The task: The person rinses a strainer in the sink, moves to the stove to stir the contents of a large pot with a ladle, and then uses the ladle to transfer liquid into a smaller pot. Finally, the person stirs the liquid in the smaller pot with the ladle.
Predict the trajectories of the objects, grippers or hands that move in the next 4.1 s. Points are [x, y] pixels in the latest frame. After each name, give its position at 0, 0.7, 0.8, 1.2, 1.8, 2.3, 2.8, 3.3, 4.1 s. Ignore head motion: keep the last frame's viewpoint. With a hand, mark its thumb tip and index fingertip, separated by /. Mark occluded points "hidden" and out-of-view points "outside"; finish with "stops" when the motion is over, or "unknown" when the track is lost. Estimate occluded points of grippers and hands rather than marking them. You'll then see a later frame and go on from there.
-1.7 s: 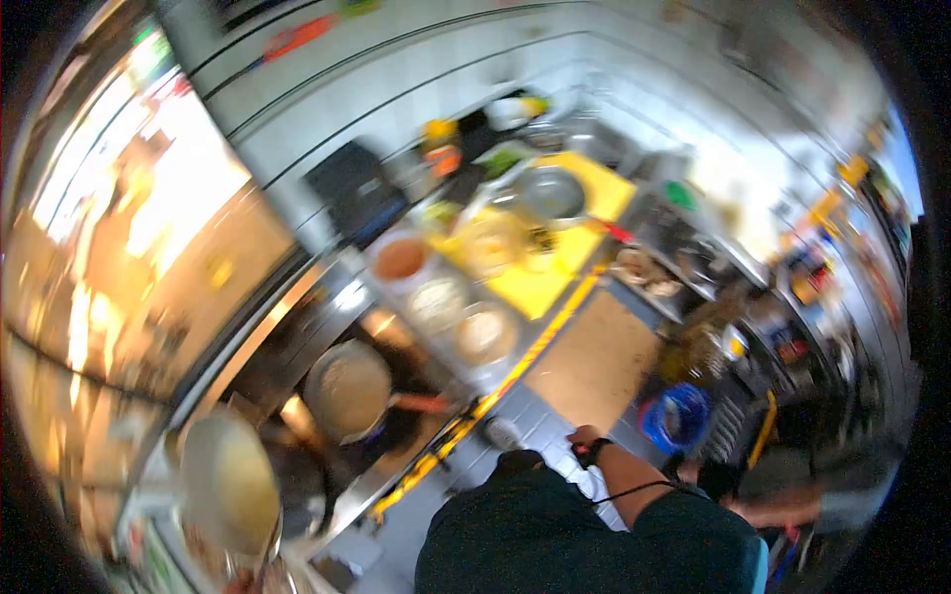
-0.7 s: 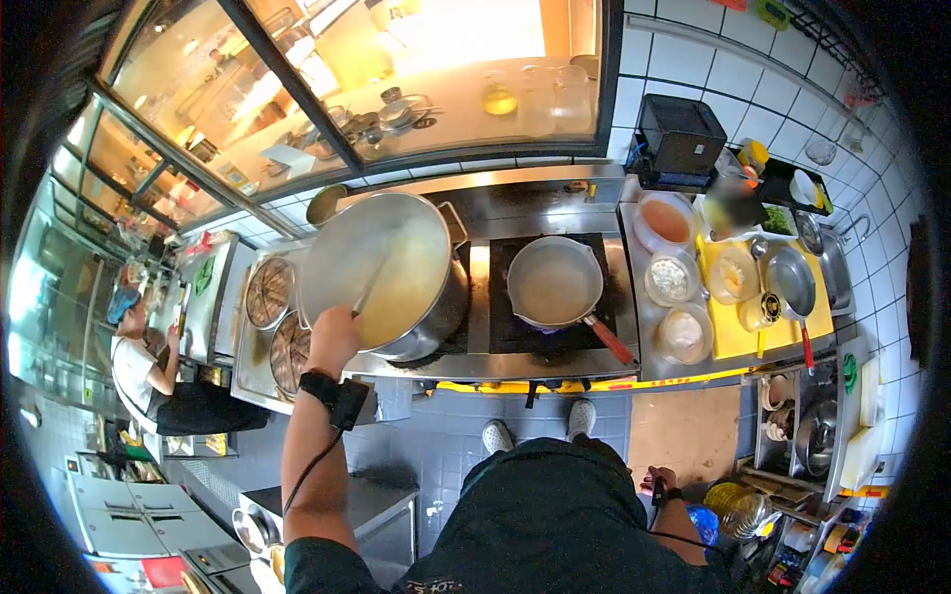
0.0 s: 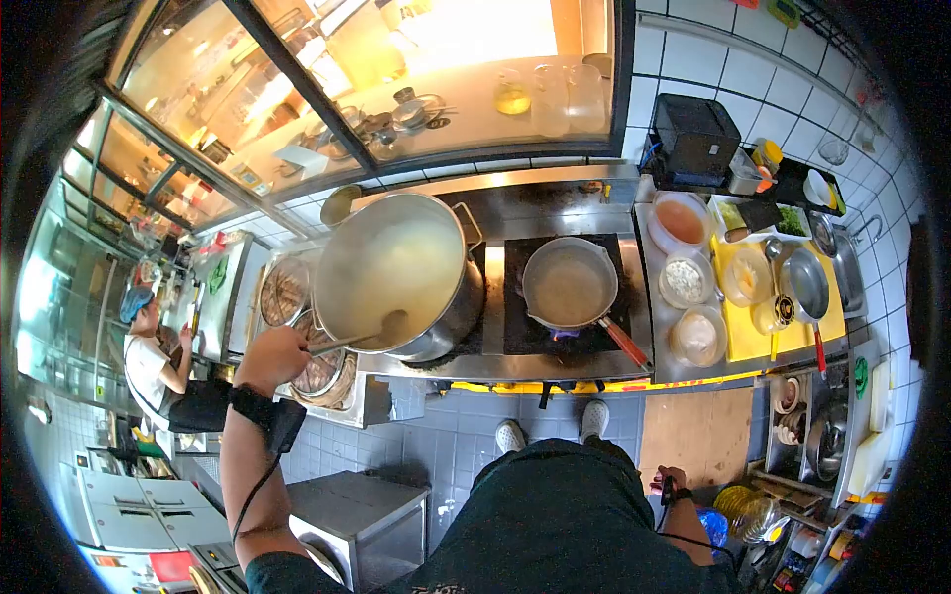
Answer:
long-handled steel ladle: [361, 339] [404, 286] [409, 300] [357, 335] [398, 274] [366, 340] [373, 274] [380, 343] [404, 290]
left hand: [305, 355]/[303, 353] [372, 319]/[367, 320] [371, 332]/[365, 333] [304, 347]/[299, 342] [363, 311]/[357, 313] [309, 353]/[312, 346] [350, 311]/[344, 313] [326, 354]/[324, 350] [368, 329]/[365, 328]

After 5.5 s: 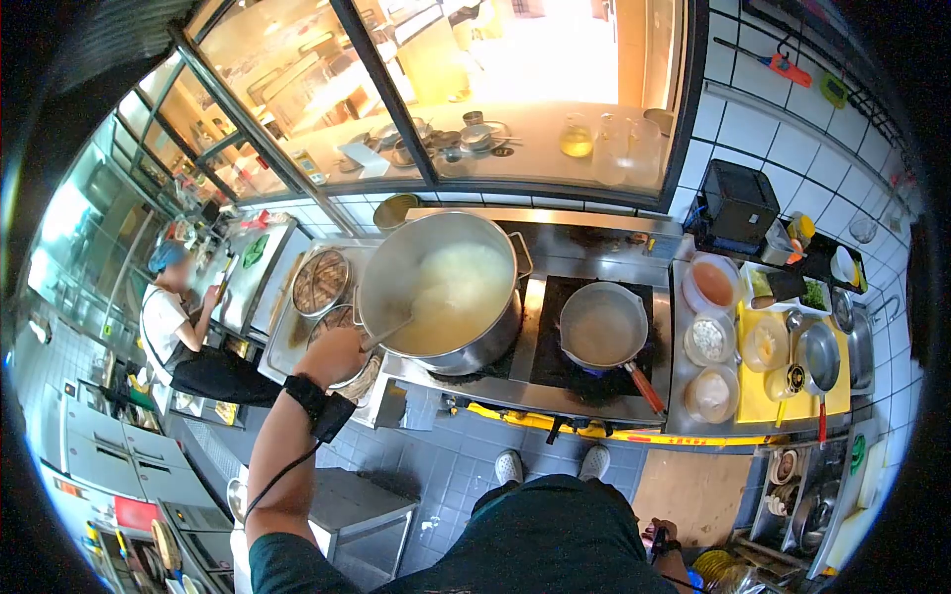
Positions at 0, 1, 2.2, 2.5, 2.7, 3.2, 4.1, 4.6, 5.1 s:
long-handled steel ladle: [392, 331] [415, 310] [410, 315] [519, 315] [571, 332] [575, 349] [596, 360] [600, 363] [580, 335]
left hand: [361, 355]/[356, 350] [382, 381]/[387, 385] [412, 435]/[408, 419] [479, 440]/[481, 428] [518, 443]/[517, 432] [531, 428]/[525, 413] [546, 417]/[548, 421] [544, 424]/[547, 428] [505, 415]/[513, 420]

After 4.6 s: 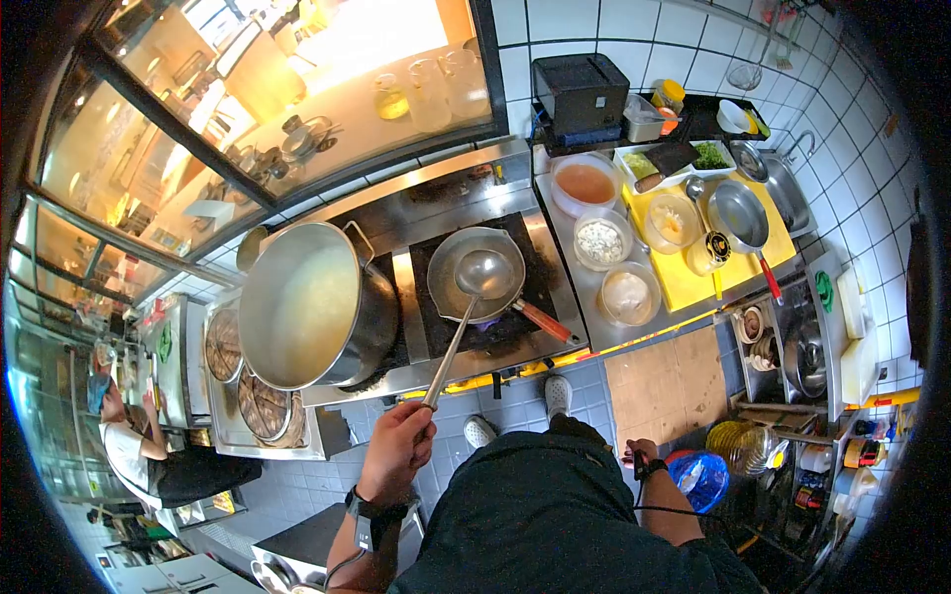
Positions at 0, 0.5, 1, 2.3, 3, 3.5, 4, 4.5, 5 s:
long-handled steel ladle: [461, 327] [406, 316] [296, 349] [259, 356] [253, 365] [265, 344] [416, 312] [422, 318] [415, 326]
left hand: [428, 412]/[434, 414] [361, 429]/[376, 429] [274, 453]/[288, 454] [297, 450]/[282, 441] [290, 452]/[272, 440] [307, 456]/[288, 440] [405, 426]/[390, 404] [414, 430]/[401, 408] [410, 435]/[396, 412]
right hand: [627, 440]/[626, 446] [625, 437]/[625, 442] [608, 433]/[616, 444] [623, 427]/[626, 432] [623, 430]/[625, 435] [621, 434]/[622, 438] [621, 434]/[620, 444] [622, 442]/[622, 447] [626, 431]/[627, 439]

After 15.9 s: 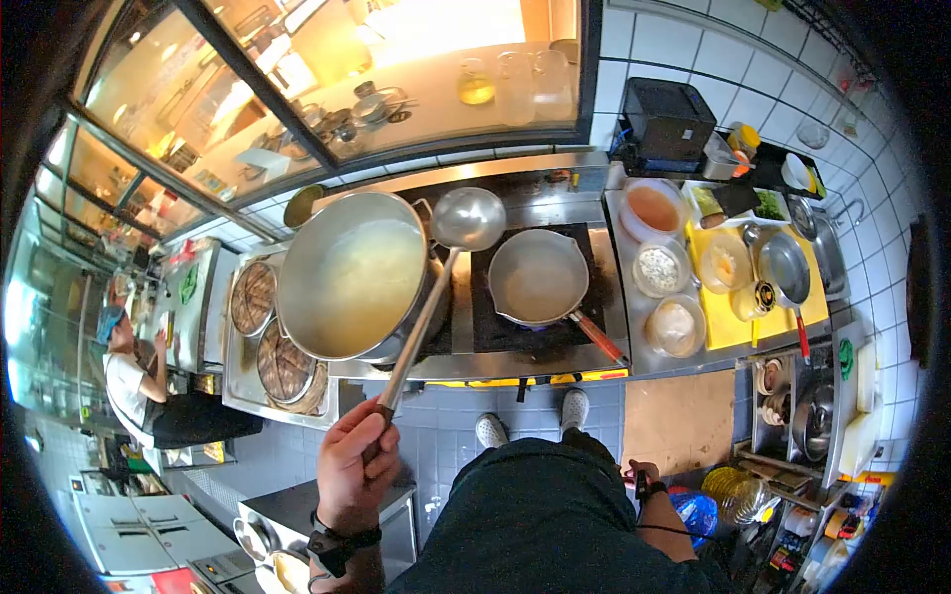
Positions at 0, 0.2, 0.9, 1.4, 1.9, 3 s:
long-handled steel ladle: [434, 300] [367, 309] [322, 295] [493, 303] [515, 317] [428, 301]
left hand: [378, 418]/[391, 399] [332, 418]/[342, 404] [344, 418]/[324, 396] [462, 399]/[454, 373] [476, 389]/[481, 384] [367, 423]/[382, 406]

